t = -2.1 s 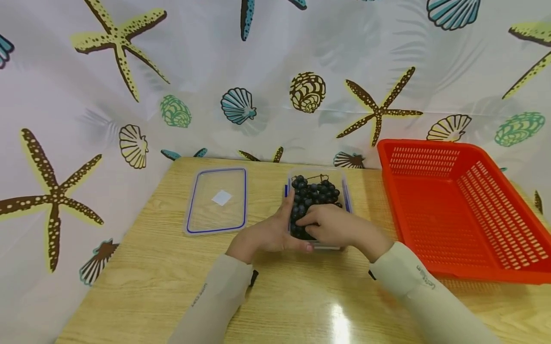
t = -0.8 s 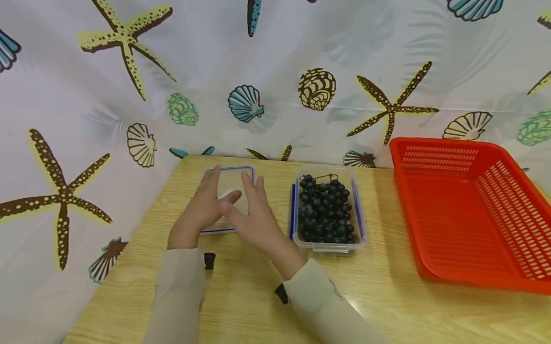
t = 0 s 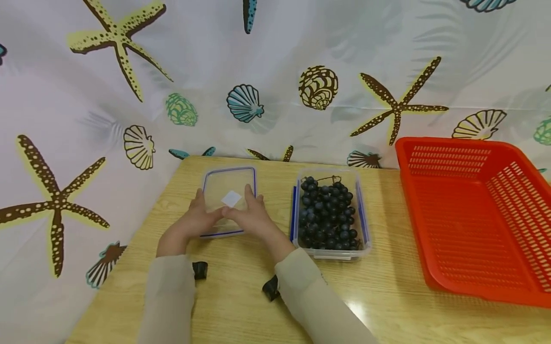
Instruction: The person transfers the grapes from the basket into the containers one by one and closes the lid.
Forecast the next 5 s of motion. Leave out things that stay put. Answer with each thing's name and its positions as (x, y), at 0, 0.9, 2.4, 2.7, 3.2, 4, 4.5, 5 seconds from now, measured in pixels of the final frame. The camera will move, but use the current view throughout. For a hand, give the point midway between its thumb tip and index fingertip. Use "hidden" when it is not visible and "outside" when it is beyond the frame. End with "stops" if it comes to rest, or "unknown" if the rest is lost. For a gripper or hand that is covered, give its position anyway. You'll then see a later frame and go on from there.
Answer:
clear plastic lid with blue seal: (227, 201) (231, 189) (247, 149) (254, 146) (261, 143) (304, 141) (308, 139) (304, 137)
left hand: (206, 195) (209, 182) (211, 158) (215, 157) (225, 154) (253, 159) stops
right hand: (228, 192) (227, 188) (263, 154) (272, 154) (278, 153) (323, 163) (325, 163) (329, 157)

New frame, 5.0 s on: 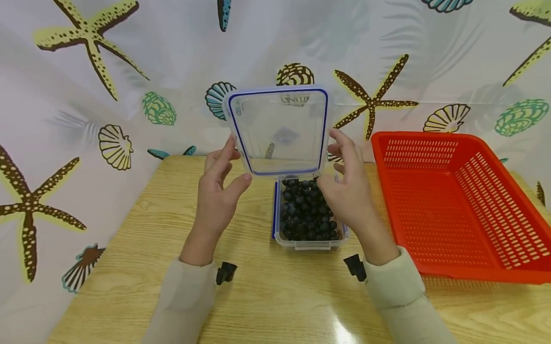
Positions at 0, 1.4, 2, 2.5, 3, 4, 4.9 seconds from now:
clear plastic lid with blue seal: (279, 133) (289, 143) (292, 156) (285, 164) (306, 176) (309, 196) (310, 200)
left hand: (232, 156) (236, 158) (231, 156) (242, 164) (259, 170) (268, 189) (268, 195)
right hand: (305, 152) (316, 153) (318, 152) (301, 163) (316, 173) (318, 188) (315, 193)

